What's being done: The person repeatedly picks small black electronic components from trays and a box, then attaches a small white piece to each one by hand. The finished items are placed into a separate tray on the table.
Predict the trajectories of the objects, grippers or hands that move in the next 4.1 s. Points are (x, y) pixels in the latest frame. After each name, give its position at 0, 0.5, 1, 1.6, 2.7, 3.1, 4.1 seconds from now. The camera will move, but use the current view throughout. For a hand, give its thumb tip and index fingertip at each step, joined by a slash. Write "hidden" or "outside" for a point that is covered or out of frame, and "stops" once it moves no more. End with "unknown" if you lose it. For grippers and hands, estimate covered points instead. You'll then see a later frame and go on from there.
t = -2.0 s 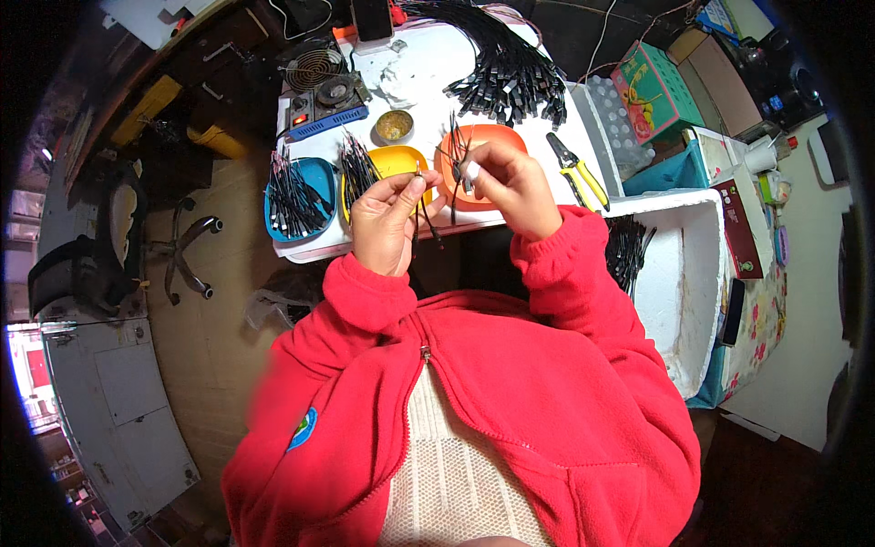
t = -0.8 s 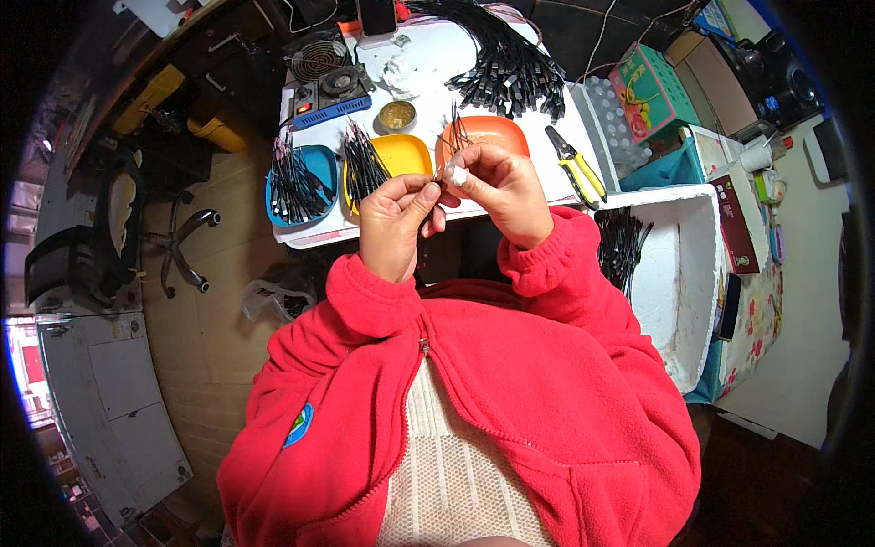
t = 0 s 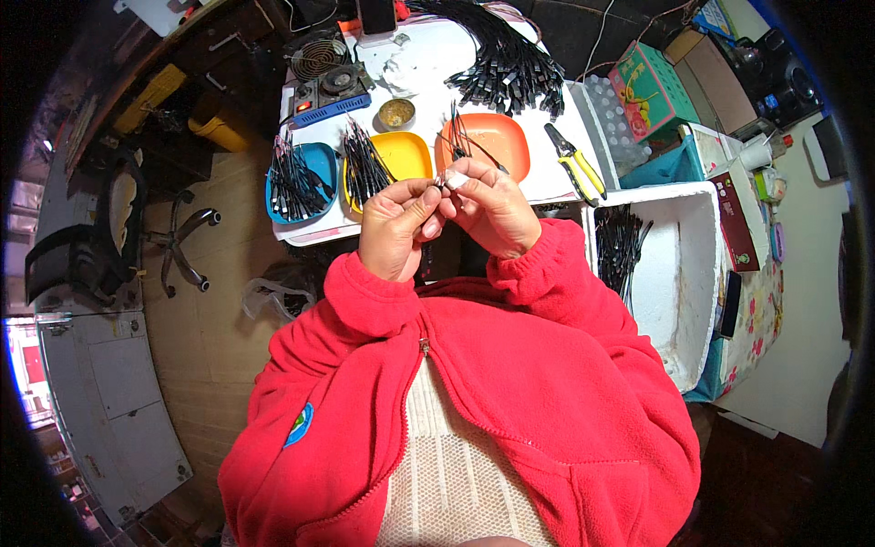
black cable bundle: (436, 198) (435, 199) (415, 196) (378, 138) (415, 190) (423, 195) (438, 214)
long black USB cable: hidden hidden (516, 78) (433, 251) hidden hidden hidden
left hand: (430, 192)/(441, 188) (434, 197)/(444, 200) (418, 180)/(430, 186) (373, 102)/(390, 109) (409, 187)/(425, 184) (414, 195)/(430, 196) (431, 216)/(446, 221)
right hand: (458, 177)/(450, 174) (467, 148)/(457, 149) (514, 75)/(525, 80) (436, 263)/(441, 253) (433, 176)/(431, 171) (444, 179)/(431, 171) (443, 197)/(430, 179)

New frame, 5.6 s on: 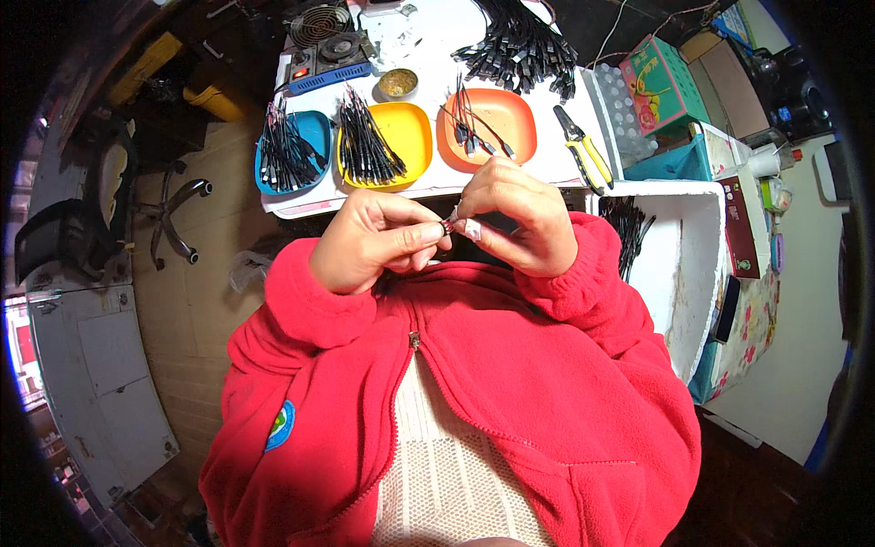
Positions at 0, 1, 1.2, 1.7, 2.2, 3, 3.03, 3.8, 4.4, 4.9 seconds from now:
black cable bundle: (446, 228) (447, 220) (445, 225) (429, 222) (433, 234) (440, 239) (440, 238) (435, 239) (442, 249) (433, 207)
left hand: (435, 232)/(443, 240) (436, 235)/(437, 219) (434, 231)/(442, 233) (417, 231)/(427, 226) (408, 233)/(419, 232) (420, 242)/(427, 232) (419, 239)/(429, 231) (424, 240)/(429, 233) (426, 252)/(441, 243) (423, 210)/(433, 204)
right hand: (466, 226)/(468, 216) (462, 213)/(455, 227) (460, 234)/(464, 211) (452, 220)/(451, 203) (464, 218)/(468, 208) (446, 228)/(440, 238) (446, 226)/(438, 239) (455, 239)/(446, 237) (449, 252)/(450, 239) (447, 207)/(444, 197)

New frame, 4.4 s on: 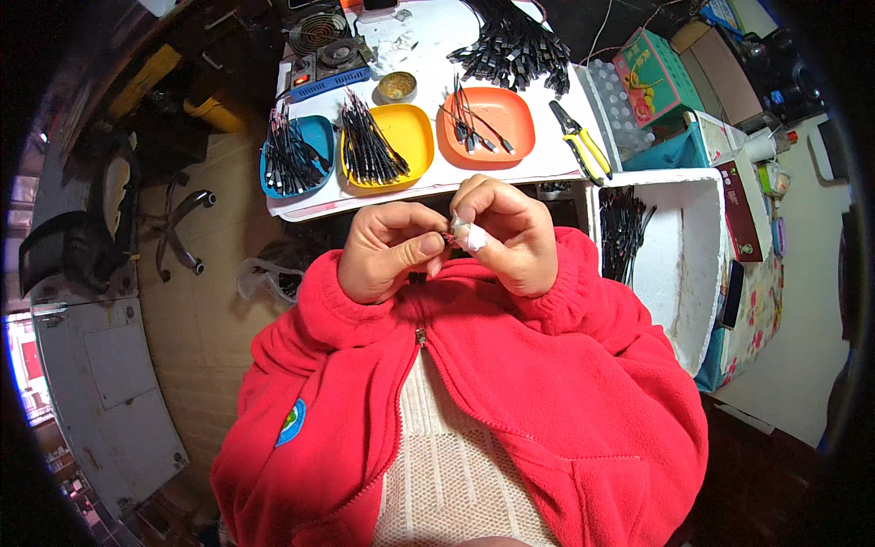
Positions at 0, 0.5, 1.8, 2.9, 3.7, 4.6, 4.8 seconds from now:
black cable bundle: (448, 238) (437, 200) (332, 174) (335, 168) (308, 200) (328, 168) (401, 134)
left hand: (433, 242)/(447, 233) (428, 202)/(438, 196) (382, 95)/(382, 96) (367, 78)/(369, 70) (324, 62)/(325, 56) (343, 59)/(341, 51) (408, 88)/(408, 70)
right hand: (455, 240)/(456, 228) (451, 199)/(448, 190) (462, 175)/(456, 179) (461, 174)/(455, 181) (461, 170)/(452, 178) (447, 170)/(439, 168) (407, 173)/(403, 143)

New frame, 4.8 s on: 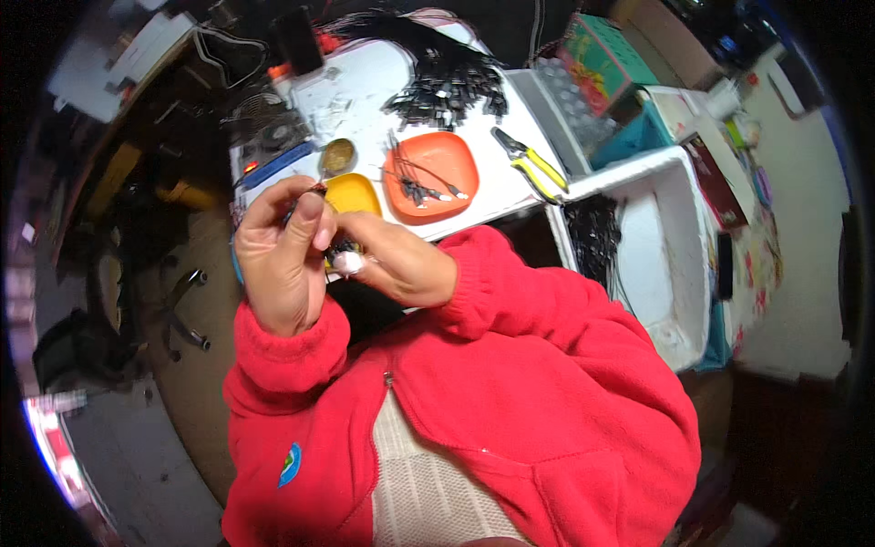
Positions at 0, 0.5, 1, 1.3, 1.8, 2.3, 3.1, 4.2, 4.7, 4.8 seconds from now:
black cable bundle: (330, 235) (681, 214) (597, 218) hidden hidden hidden hidden hidden hidden hidden
black cable bundle: hidden hidden hidden hidden (257, 250) (236, 253) (300, 262) (343, 261) stops
short black connector cable: hidden hidden hidden hidden (336, 215) (327, 220) (316, 239) hidden hidden hidden
left hand: (318, 199)/(315, 178) (340, 251)/(342, 226) (276, 259)/(278, 257) (251, 240)/(245, 253) (259, 237)/(256, 246) (241, 234)/(238, 235) (279, 231)/(285, 227) (329, 257)/(335, 243) (336, 270)/(340, 267) (339, 271)/(342, 266)
right hand: (349, 264)/(339, 234) (681, 242)/(676, 242) (593, 213)/(606, 222) (409, 218)/(418, 214) (332, 210)/(346, 207) (326, 216)/(342, 209) (322, 226)/(333, 225) (355, 234)/(349, 230) (352, 245)/(348, 242) (353, 240)/(349, 242)

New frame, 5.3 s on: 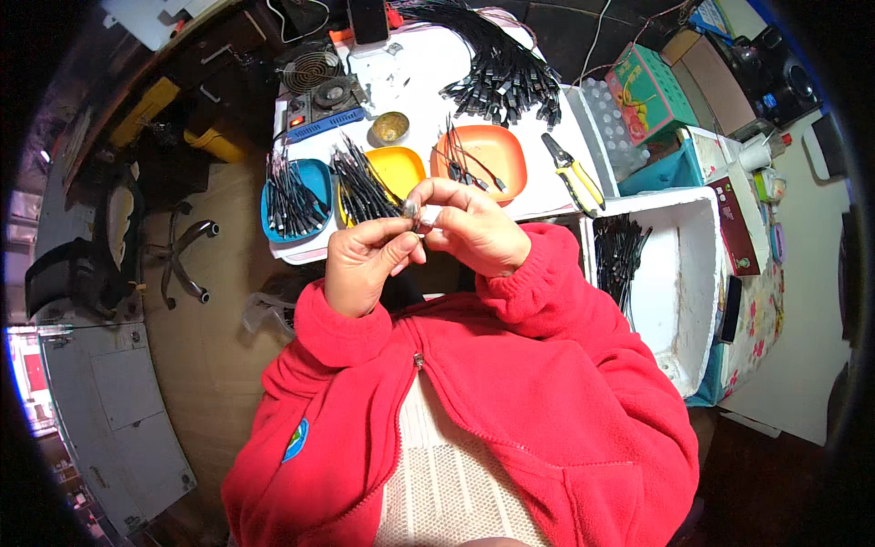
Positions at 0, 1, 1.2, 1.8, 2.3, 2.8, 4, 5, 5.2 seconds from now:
black cable bundle: (416, 228) (423, 216) (421, 213) (401, 216) (411, 208) (423, 207) (394, 207) (417, 225) (429, 247)
short black connector cable: hidden hidden hidden (454, 160) (425, 210) hidden hidden hidden hidden
long black USB cable: hidden hidden hidden hidden hidden hidden (456, 68) (417, 172) (439, 199)
left hand: (410, 239)/(419, 221) (415, 222)/(428, 214) (411, 218)/(421, 207) (394, 192)/(406, 186) (403, 190)/(413, 175) (417, 205)/(429, 201) (393, 200)/(406, 205) (414, 213)/(431, 216) (427, 247)/(441, 253)
right hand: (427, 212)/(413, 207) (433, 201)/(429, 200) (435, 197)/(431, 198) (461, 164)/(465, 159) (429, 215)/(430, 211) (439, 190)/(434, 189) (474, 67)/(464, 64) (476, 201)/(461, 194) (460, 168)/(440, 157)

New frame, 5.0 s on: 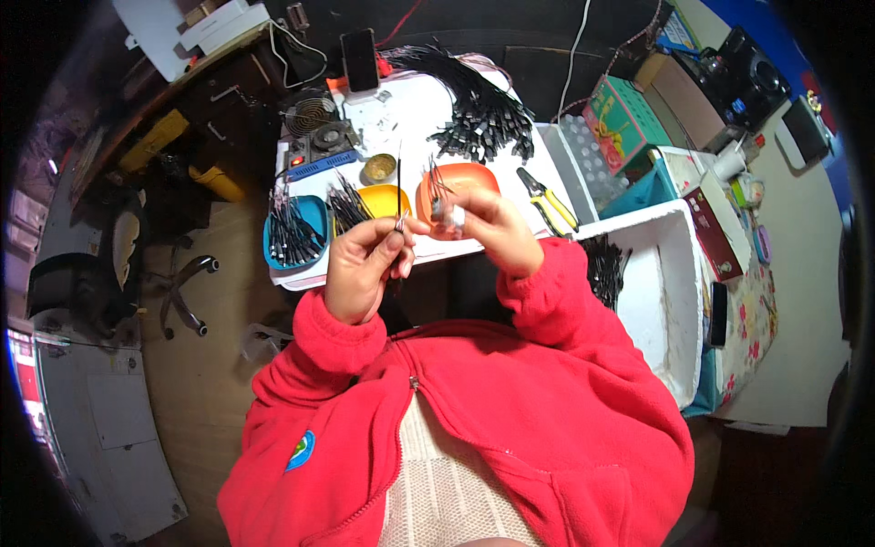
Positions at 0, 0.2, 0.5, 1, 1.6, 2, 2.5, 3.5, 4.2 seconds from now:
black cable bundle: (399, 243) (411, 263) (395, 259) (401, 234) (414, 235) (420, 245) (429, 260) (422, 247) (416, 271)
long black USB cable: (399, 198) (418, 221) (403, 240) (410, 227) hidden hidden hidden hidden hidden
left hand: (396, 232)/(412, 236) (408, 262)/(421, 268) (385, 227)/(403, 226) (402, 235)/(401, 223) (410, 237)/(421, 228) (414, 248)/(430, 244) (422, 263)/(436, 269) (416, 252)/(430, 255) (411, 272)/(422, 279)
right hand: (452, 225)/(439, 220) (434, 193)/(419, 186) (422, 222)/(411, 212) (427, 222)/(424, 210) (436, 224)/(429, 215) (439, 227)/(426, 218) (442, 241)/(426, 240) (426, 234)/(418, 216) (471, 207)/(472, 232)

